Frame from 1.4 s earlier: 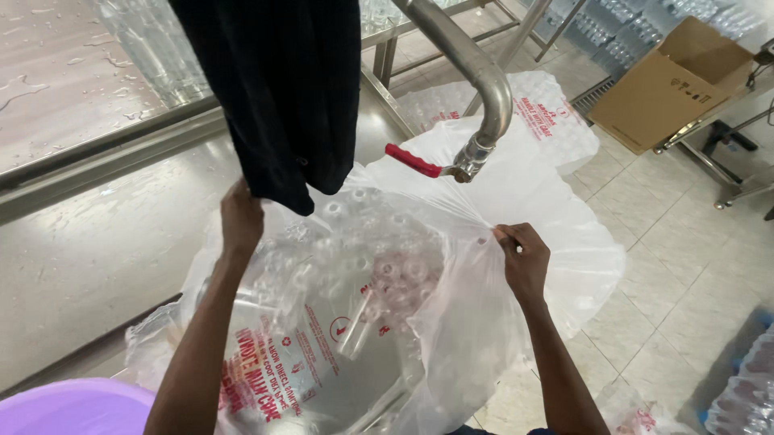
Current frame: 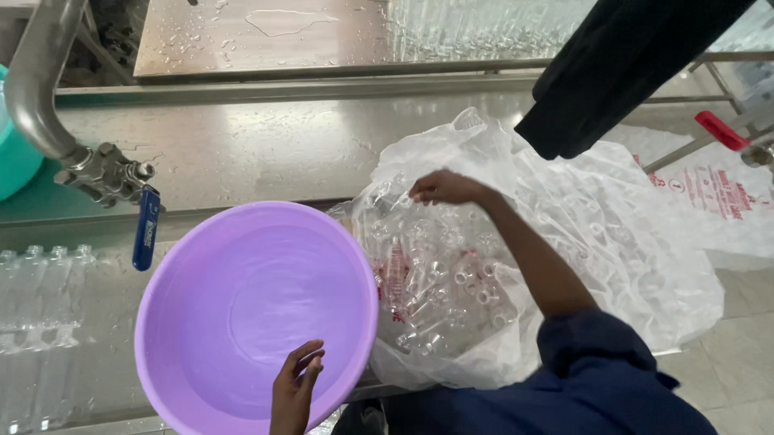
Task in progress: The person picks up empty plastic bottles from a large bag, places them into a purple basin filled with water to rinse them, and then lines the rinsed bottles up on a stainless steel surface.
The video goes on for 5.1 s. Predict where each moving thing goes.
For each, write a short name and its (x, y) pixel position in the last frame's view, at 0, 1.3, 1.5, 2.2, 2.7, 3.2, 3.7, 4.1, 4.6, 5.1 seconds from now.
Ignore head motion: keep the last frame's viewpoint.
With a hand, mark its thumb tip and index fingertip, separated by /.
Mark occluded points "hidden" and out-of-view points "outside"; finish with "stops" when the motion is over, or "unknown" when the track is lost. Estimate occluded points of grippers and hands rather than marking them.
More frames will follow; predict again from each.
pair of clear plastic bottles: hidden (389, 201) (392, 201) (244, 331) (207, 367) hidden hidden hidden hidden hidden
pair of clear plastic bottles: hidden (411, 200) (418, 195) (277, 306) (304, 285) (303, 283) hidden hidden hidden hidden
bunch of clear plastic bottles: hidden hidden hidden hidden hidden hidden hidden hidden (411, 254) (393, 255)
left hand: (318, 360)/(319, 344) (422, 227)/(402, 180) (427, 222)/(406, 174) (249, 340)/(225, 307) (185, 376)/(171, 335) (296, 326)/(278, 286) (436, 294)/(426, 240) (442, 298)/(440, 240) (441, 290)/(440, 239) (403, 316)/(370, 257)
right hand: (415, 196)/(410, 199) (426, 213)/(402, 174) (435, 211)/(411, 170) (301, 335)/(258, 304) (318, 318)/(311, 278) (309, 273)/(319, 240) (477, 293)/(485, 266) (466, 285)/(443, 254) (464, 285)/(441, 253) (460, 307)/(466, 268)

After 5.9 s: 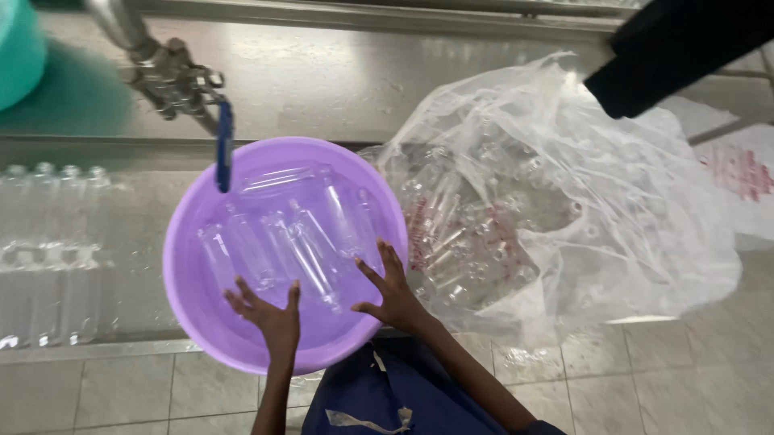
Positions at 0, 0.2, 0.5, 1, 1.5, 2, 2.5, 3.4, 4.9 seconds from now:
pair of clear plastic bottles: hidden hidden hidden hidden (424, 201) (400, 213) (253, 245) (260, 243) (260, 243)
pair of clear plastic bottles: hidden hidden hidden hidden (498, 215) (557, 184) (325, 248) (335, 240) (335, 240)
left hand: (303, 288)/(237, 279) (316, 273)/(267, 254) (439, 274)/(429, 251) (446, 238)/(447, 215) (443, 247)/(427, 215) (430, 274)/(410, 236) (289, 276)/(251, 248) (22, 350)/(66, 267) (484, 293)/(467, 262)
right hand: (349, 312)/(355, 262) (428, 265)/(435, 237) (505, 243)/(487, 220) (496, 249)/(464, 230) (499, 236)/(482, 206) (588, 199)/(585, 159) (305, 219)/(320, 200) (636, 278)/(591, 241) (497, 260)/(478, 234)

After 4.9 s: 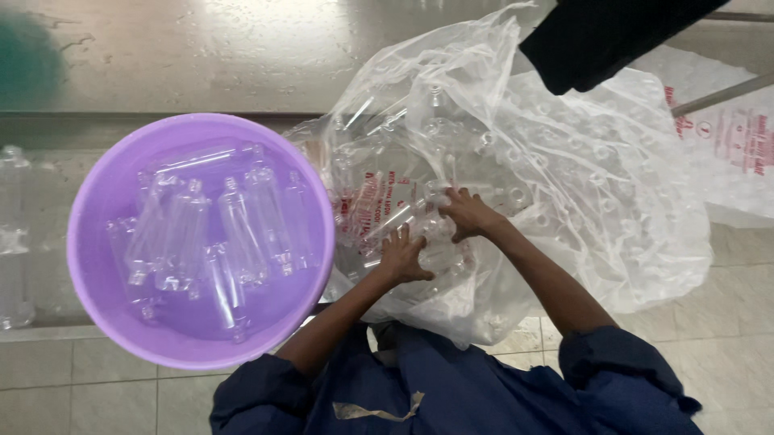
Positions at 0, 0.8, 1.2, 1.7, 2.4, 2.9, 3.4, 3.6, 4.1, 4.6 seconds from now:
bunch of clear plastic bottles: (393, 230) (323, 247) (132, 211) (139, 229) stops
pair of clear plastic bottles: (460, 199) (441, 145) (245, 140) (263, 161) (224, 160) stops
clear plastic bottle: hidden hidden hidden hidden hidden hidden hidden hidden (411, 216) (375, 215)
clear plastic bottle: hidden hidden hidden hidden hidden hidden hidden hidden (447, 199) (391, 212)
left hand: (436, 279)/(423, 245) (297, 308)/(277, 267) (116, 258)/(112, 236) (93, 271)/(85, 252) (124, 304)/(87, 288) (327, 287)/(325, 265) (396, 235)/(377, 203) (401, 237)/(380, 208) (427, 253)/(401, 205) (396, 272)/(394, 236)
right hand: (456, 244)/(438, 215) (495, 161)/(479, 135) (279, 118)/(273, 124) (342, 175)/(334, 166) (229, 216)/(271, 174) (428, 247)/(429, 228) (445, 262)/(441, 227) (440, 258)/(439, 221) (438, 258)/(434, 221) (389, 235)/(411, 208)

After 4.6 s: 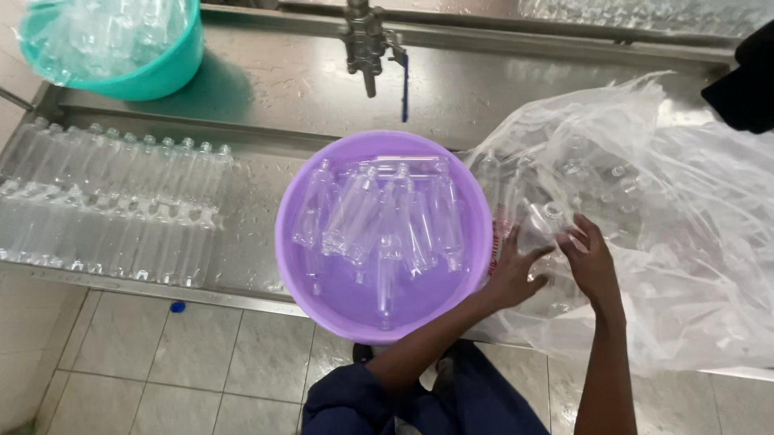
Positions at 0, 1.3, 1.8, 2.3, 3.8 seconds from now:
clear plastic bottle: (532, 227) (358, 208) (404, 219) (355, 202) (333, 324)
clear plastic bottle: (556, 221) (450, 207) (470, 224) (474, 234) (469, 335)
left hand: (549, 282)/(551, 247) (369, 222)/(365, 195) (425, 217)/(409, 192) (345, 212)/(360, 184) (358, 321)/(346, 303)
right hand: (558, 240)/(573, 221) (446, 233)/(454, 192) (461, 226)/(465, 216) (457, 238)/(471, 227) (438, 355)/(448, 314)

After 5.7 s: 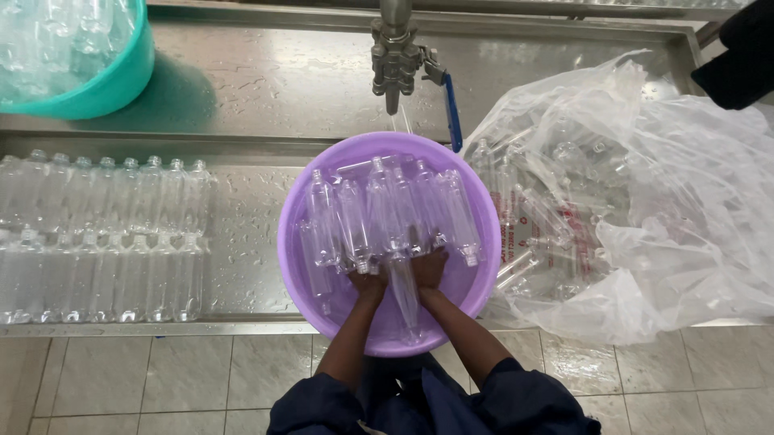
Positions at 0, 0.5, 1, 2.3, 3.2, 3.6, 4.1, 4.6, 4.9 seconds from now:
bundle of clear plastic bottles: (397, 248) (393, 250) (393, 249) (398, 244) (377, 249) (383, 256) (375, 289) (368, 305) (382, 278)
left hand: (357, 254)/(360, 251) (369, 251)/(376, 249) (388, 240)/(363, 255) (359, 247)/(370, 241) (362, 226)/(355, 225) (356, 220)/(368, 233) (348, 255)/(369, 250) (349, 228)/(365, 227) (358, 246)/(378, 244)
right hand: (427, 248)/(433, 240) (396, 242)/(413, 221) (430, 229)/(430, 226) (406, 239)/(418, 215) (396, 246)/(380, 232) (446, 277)/(393, 244) (387, 280)/(408, 256) (383, 246)/(389, 240) (396, 265)/(402, 257)

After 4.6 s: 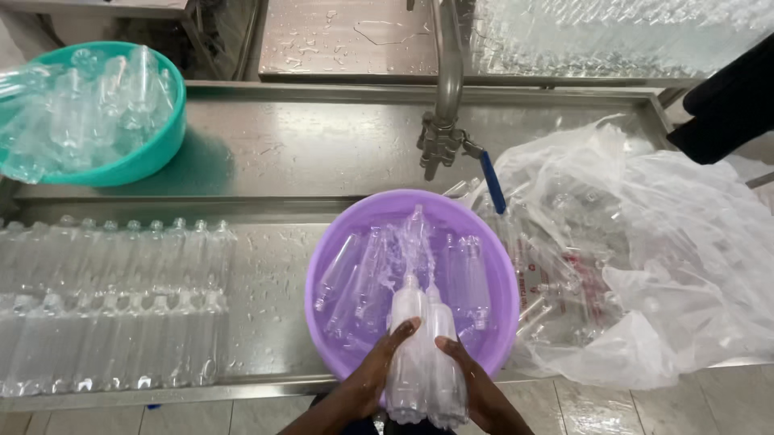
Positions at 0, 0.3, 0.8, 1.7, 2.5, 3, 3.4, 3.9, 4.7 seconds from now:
bundle of clear plastic bottles: (423, 353) (437, 324) (444, 339) (465, 331) (437, 334) (183, 334) (112, 331) (101, 331) (114, 324)
left hand: (405, 280)/(410, 278) (412, 296)/(420, 293) (434, 309)/(428, 302) (410, 308)/(428, 297) (346, 296)/(392, 285) (187, 322)/(213, 315) (142, 331)/(109, 317) (137, 330)/(93, 298) (248, 305)/(228, 273)
right hand: (436, 295)/(432, 289) (447, 312)/(443, 304) (480, 353)/(471, 329) (477, 270)/(455, 279) (482, 365)/(449, 333) (256, 314)/(285, 283) (121, 330)/(171, 287) (134, 341)/(171, 296) (373, 316)/(385, 294)

